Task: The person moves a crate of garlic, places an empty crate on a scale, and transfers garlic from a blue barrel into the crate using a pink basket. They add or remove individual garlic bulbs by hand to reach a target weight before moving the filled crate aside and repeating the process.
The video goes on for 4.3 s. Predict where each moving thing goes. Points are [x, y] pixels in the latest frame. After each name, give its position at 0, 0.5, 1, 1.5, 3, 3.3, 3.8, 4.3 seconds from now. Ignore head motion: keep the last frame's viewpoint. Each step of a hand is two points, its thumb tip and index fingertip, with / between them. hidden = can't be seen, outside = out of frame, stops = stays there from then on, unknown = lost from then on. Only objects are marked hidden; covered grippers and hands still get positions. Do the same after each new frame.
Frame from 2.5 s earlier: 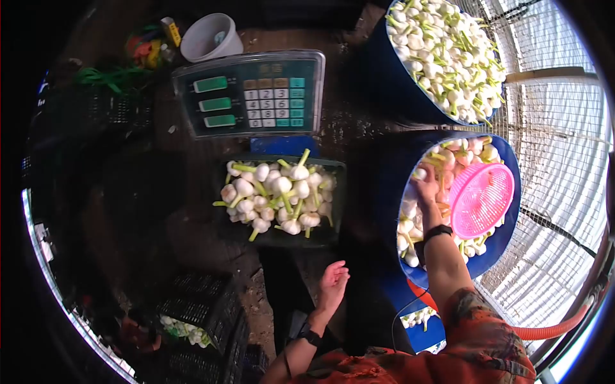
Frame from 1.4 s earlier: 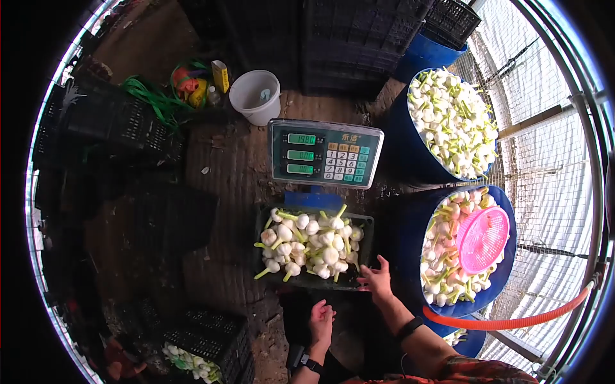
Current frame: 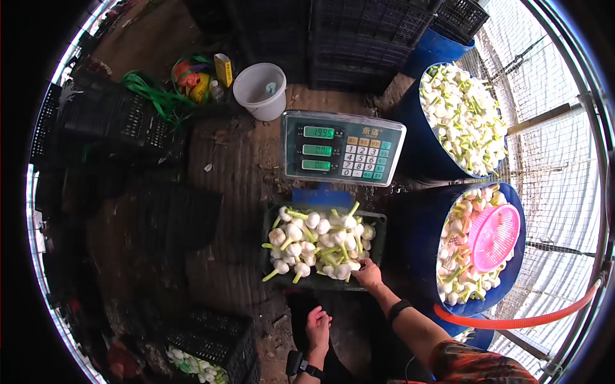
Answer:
garlic bulb with green stalk: hidden hidden hidden hidden hidden [364, 252] [364, 255] [355, 304]
left hand: [326, 315]/[320, 307] [302, 311]/[297, 304] [298, 309]/[291, 300] [308, 304]/[302, 295] [298, 316]/[293, 309] [282, 312]/[278, 304] [248, 311]/[246, 303] [257, 308]/[254, 299]
right hand: [351, 271]/[361, 262] [348, 269]/[355, 267] [357, 287]/[358, 289] [352, 285]/[352, 287] [359, 255]/[363, 243] [360, 257]/[363, 247] [364, 261]/[368, 256] [358, 305]/[361, 299]

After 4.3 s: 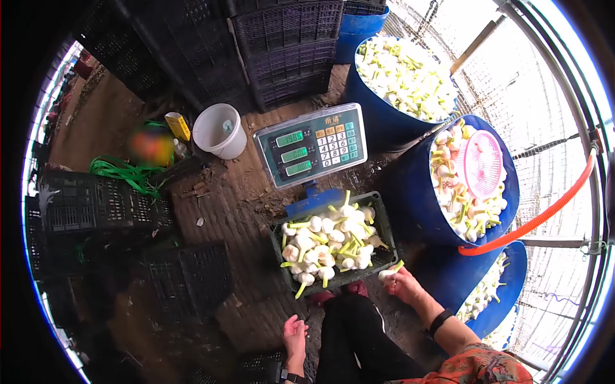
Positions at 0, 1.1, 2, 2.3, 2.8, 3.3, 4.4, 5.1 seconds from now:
black plastic crate of garlic: [332, 243] [332, 243] [334, 242] [318, 256] [154, 327] [139, 305] stops
green mesh liner bag: [332, 243] [332, 243] [334, 242] [318, 256] [154, 327] [139, 305] stops
garlic bulb with green stalk: [387, 276] [479, 293] hidden hidden hidden hidden hidden hidden
left hand: [302, 323]/[296, 316] [322, 299]/[316, 292] [286, 255]/[281, 260] [266, 263]/[268, 268] [144, 366]/[150, 360] [148, 351]/[162, 355] [151, 337]/[152, 339] [140, 316]/[131, 310]
right hand: [390, 276]/[390, 269] [487, 286]/[480, 288] [386, 225]/[388, 225] [383, 244]/[382, 242] [174, 262]/[181, 253] [122, 246]/[125, 236] [122, 247]/[124, 238] [143, 305]/[134, 301]

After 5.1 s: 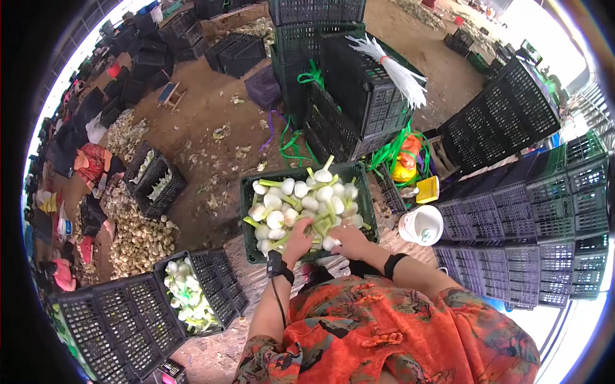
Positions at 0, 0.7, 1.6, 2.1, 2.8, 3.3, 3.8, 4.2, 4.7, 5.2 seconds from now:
left hand: [311, 234]/[312, 221] [299, 225]/[291, 214] [282, 192]/[278, 181] [329, 205]/[321, 196] [299, 207]/[296, 188] [291, 202]/[281, 192] [278, 199]/[267, 185] [235, 243]/[231, 244] [296, 231]/[285, 222] [280, 228]/[284, 227]
right hand: [334, 252]/[329, 234] [322, 186]/[324, 171] [351, 227]/[357, 220] [335, 178]/[338, 172] [344, 194]/[340, 168] [350, 201]/[347, 174] [351, 198]/[346, 172] [359, 193]/[361, 173] [365, 228]/[372, 220] [367, 232]/[374, 223]

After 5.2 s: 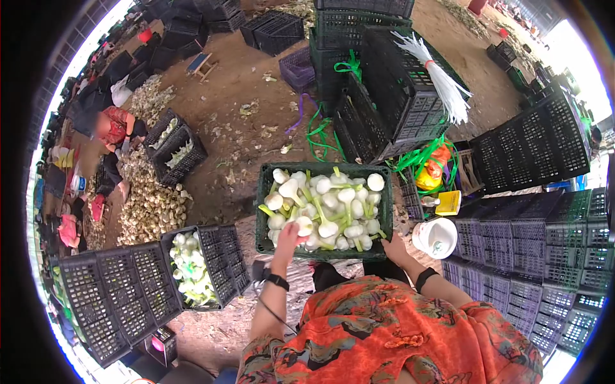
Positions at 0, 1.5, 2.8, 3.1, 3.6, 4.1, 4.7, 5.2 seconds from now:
green mesh liner bag: [324, 210] [325, 212] [323, 214] [329, 207] [328, 204] [358, 205] [321, 207] [318, 207]
left hand: [294, 223]/[298, 222] [250, 235]/[254, 234] [268, 156]/[264, 164] [288, 166]/[284, 168] [363, 152]/[344, 154] [384, 171]/[373, 169] [360, 232]/[359, 228] [290, 230]/[287, 227]
right hand: [382, 240]/[390, 232] [396, 240]/[401, 241] [386, 236]/[395, 220] [386, 236]/[396, 218] [386, 237]/[395, 218] [394, 234]/[399, 213] [388, 235]/[386, 219] [383, 248]/[379, 239]

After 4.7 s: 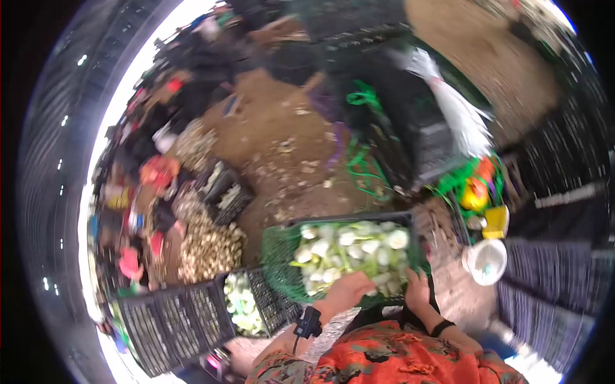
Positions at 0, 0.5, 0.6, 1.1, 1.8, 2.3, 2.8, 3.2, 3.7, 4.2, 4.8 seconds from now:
green mesh liner bag: [341, 261] [342, 260] [344, 265] [351, 264] [347, 263] [344, 266] [337, 267] [336, 266] [325, 266] [329, 267] [339, 262]
white zip tie: hidden hidden hidden hidden [514, 233] hidden hidden hidden [411, 240] stops
left hand: [370, 291]/[371, 287] [312, 284]/[311, 280] [316, 284]/[314, 283] [310, 292]/[308, 293] [305, 295]/[301, 296] [388, 315]/[395, 305] [368, 280]/[370, 279] [364, 265]/[374, 266] [384, 266]/[380, 258] [332, 280]/[334, 279] [355, 265]/[361, 262]
right hand: [413, 282]/[410, 267] [409, 293]/[406, 285] [417, 286]/[418, 276] [455, 156]/[452, 162] [538, 258]/[538, 255] [425, 268]/[441, 240] [423, 245]/[420, 245] [401, 274]/[400, 274] [370, 274]/[371, 250] [374, 265]/[366, 261] [358, 268]/[350, 250]

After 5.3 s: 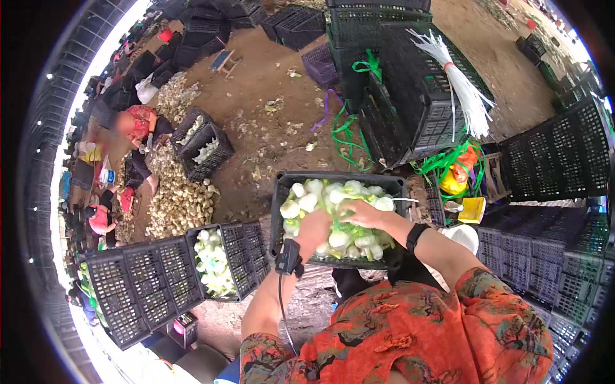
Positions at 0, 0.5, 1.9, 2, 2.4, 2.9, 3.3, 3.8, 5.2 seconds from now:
white zip tie: [402, 200] [402, 199] [401, 205] [400, 207] [393, 245] [413, 226] [412, 232] [405, 224] hidden
left hand: [320, 227]/[321, 225] [344, 241]/[321, 199] [350, 210]/[365, 231] [358, 215]/[368, 235] [356, 226]/[361, 225] [361, 219]/[355, 229] [361, 224]/[357, 236] [358, 210]/[354, 233] [360, 227]/[361, 223]
right hand: [343, 221]/[339, 210] [343, 224]/[339, 217] [345, 245]/[341, 232] [344, 249]/[340, 236] [358, 263]/[365, 256] [381, 257]/[384, 248] [382, 256]/[379, 253] [357, 225]/[363, 215] [327, 226]/[321, 219]

